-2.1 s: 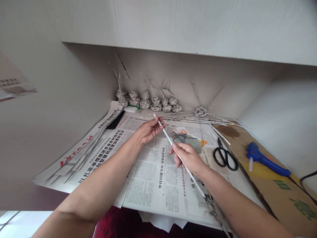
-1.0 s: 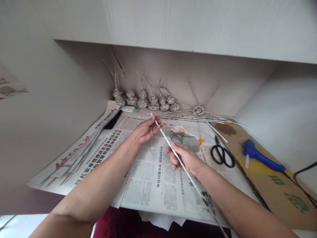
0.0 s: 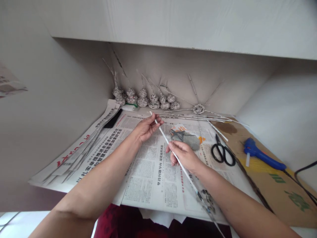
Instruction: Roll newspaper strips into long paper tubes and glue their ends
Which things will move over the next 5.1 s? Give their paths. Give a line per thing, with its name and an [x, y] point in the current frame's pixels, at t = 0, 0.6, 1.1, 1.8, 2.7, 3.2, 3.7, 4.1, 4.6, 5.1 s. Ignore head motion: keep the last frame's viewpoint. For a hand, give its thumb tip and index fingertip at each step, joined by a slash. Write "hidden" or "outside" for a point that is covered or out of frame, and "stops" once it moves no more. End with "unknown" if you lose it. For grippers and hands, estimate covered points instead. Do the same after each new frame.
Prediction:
long rolled newspaper tube: [182, 166] [184, 165] [184, 165] [185, 164] [185, 167] [187, 168] [186, 168] [188, 167] [189, 168] [185, 168]
left hand: [155, 114]/[158, 116] [154, 114]/[158, 116] [154, 114]/[158, 115] [153, 113]/[158, 116] [158, 116]/[163, 119] [160, 117]/[165, 121] [161, 118]/[166, 121] [162, 120]/[165, 121] stops

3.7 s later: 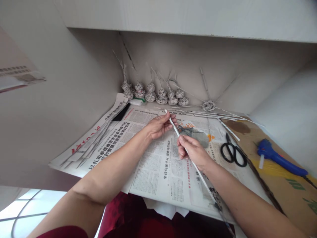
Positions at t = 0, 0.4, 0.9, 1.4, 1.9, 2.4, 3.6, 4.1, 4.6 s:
long rolled newspaper tube: [194, 165] [196, 164] [197, 165] [193, 164] [192, 161] [191, 165] [189, 162] [190, 163] [188, 168]
left hand: [169, 113]/[174, 116] [170, 115]/[174, 116] [171, 116]/[174, 116] [171, 115]/[174, 116] [170, 115]/[174, 116] [170, 116]/[173, 116] [166, 112]/[168, 112] stops

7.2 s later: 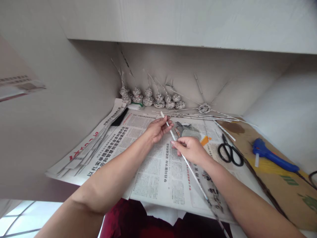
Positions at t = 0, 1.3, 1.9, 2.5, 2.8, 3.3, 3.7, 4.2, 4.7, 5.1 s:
long rolled newspaper tube: [189, 167] [188, 161] [184, 161] [187, 160] [187, 160] [185, 162] [187, 166] [191, 166] stops
left hand: [167, 117]/[169, 118] [155, 111]/[158, 112] [149, 108]/[153, 108] [151, 108]/[156, 109] [151, 108]/[155, 108] [158, 111]/[161, 113] [164, 116]/[166, 118] [169, 119]/[170, 119] [170, 120]/[172, 120] [176, 123]/[176, 125]
right hand: [173, 142]/[174, 149] [173, 148]/[184, 155] [170, 145]/[174, 154] [172, 143]/[175, 153] [173, 139]/[173, 151] [172, 140]/[172, 149] [174, 138]/[173, 148] [177, 135]/[176, 144] [176, 137]/[176, 146] [176, 136]/[176, 143]

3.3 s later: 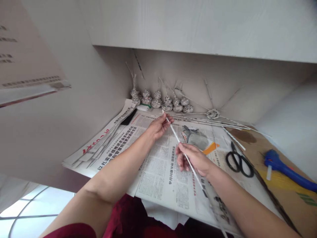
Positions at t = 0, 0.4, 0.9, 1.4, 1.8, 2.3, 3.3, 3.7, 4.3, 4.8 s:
long rolled newspaper tube: [191, 166] [193, 171] [197, 171] [196, 172] [198, 173] [198, 173] [202, 173] [203, 173] [204, 173] [201, 174]
left hand: [166, 114]/[169, 116] [172, 119]/[174, 121] [176, 122]/[178, 122] [178, 123]/[179, 123] [183, 127]/[183, 128] [184, 128]/[183, 130] [183, 127]/[184, 128] [183, 128]/[185, 128] [185, 132]/[186, 129] [185, 131]/[184, 130]
right hand: [179, 143]/[178, 152] [181, 141]/[179, 151] [184, 139]/[182, 147] [183, 141]/[182, 150] [183, 139]/[183, 147] [183, 140]/[183, 146] [184, 139]/[184, 144] [186, 138]/[184, 144] [187, 138]/[185, 145] [189, 135]/[188, 137]

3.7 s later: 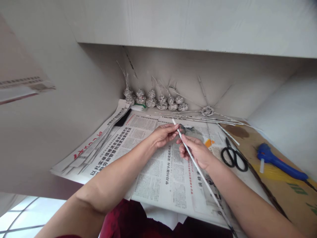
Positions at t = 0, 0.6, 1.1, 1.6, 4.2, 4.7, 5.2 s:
long rolled newspaper tube: [200, 171] [200, 171] [197, 172] [201, 184] stops
blue hot glue gun: [275, 162] [275, 162] [275, 162] [275, 162] [208, 119] [198, 122] [200, 123]
left hand: [178, 127]/[180, 127] [180, 130]/[181, 127] [180, 129]/[179, 129] [190, 141]/[187, 138] [186, 133]/[185, 132] [190, 140]/[188, 133] [188, 138]/[189, 134]
right hand: [181, 136]/[179, 143] [182, 136]/[180, 144] [185, 133]/[184, 135] [184, 135]/[187, 136] [198, 129]/[200, 125] [189, 132]/[192, 127] [189, 133]/[193, 128]

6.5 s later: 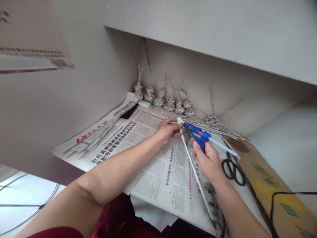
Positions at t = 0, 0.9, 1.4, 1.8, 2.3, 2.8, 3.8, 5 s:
long rolled newspaper tube: [195, 173] [196, 173] [198, 175] [204, 190] [208, 199] [208, 201] [212, 212] [206, 182]
blue hot glue gun: [198, 134] [200, 135] [202, 135] [237, 160] [225, 166] [264, 185] outside [280, 182]
left hand: [183, 126]/[180, 121] [184, 126]/[181, 121] [186, 125]/[182, 120] [197, 135]/[194, 128] [204, 143]/[201, 134] [204, 143]/[201, 134] [201, 142]/[198, 138] [191, 132]/[191, 130]
right hand: [194, 143]/[191, 141] [196, 143]/[195, 143] [200, 142]/[199, 140] [227, 170]/[224, 160] [221, 180]/[220, 165] unknown

